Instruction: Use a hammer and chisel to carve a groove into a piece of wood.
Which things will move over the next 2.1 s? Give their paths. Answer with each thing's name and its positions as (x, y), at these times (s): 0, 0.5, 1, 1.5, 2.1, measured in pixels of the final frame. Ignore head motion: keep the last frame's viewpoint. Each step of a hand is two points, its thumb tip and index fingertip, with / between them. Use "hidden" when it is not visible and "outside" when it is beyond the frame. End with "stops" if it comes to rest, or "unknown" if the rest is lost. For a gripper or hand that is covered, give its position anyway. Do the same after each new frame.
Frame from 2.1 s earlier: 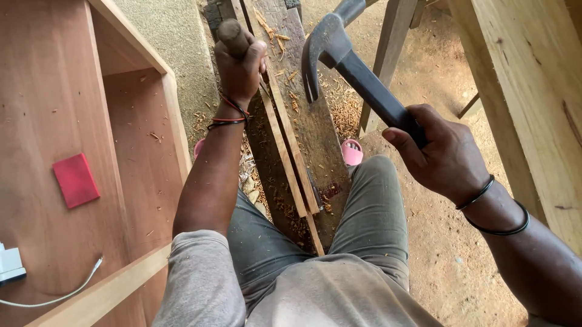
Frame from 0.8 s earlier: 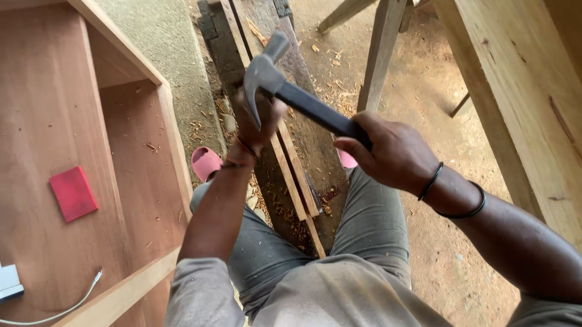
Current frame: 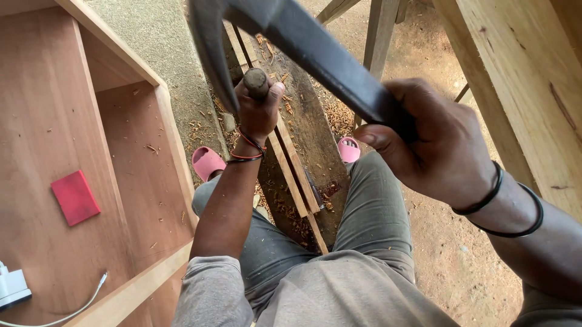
claw hammer with black handle: (305, 45) (306, 100) (353, 103) (309, 91) (293, 101)
wooden-handled chisel: (257, 87) (250, 87) (243, 87) (248, 88) hidden
right hand: (359, 137)/(378, 100) (344, 149)/(360, 136) (379, 157)/(390, 147) (350, 151)/(362, 131) (338, 145)/(354, 125)

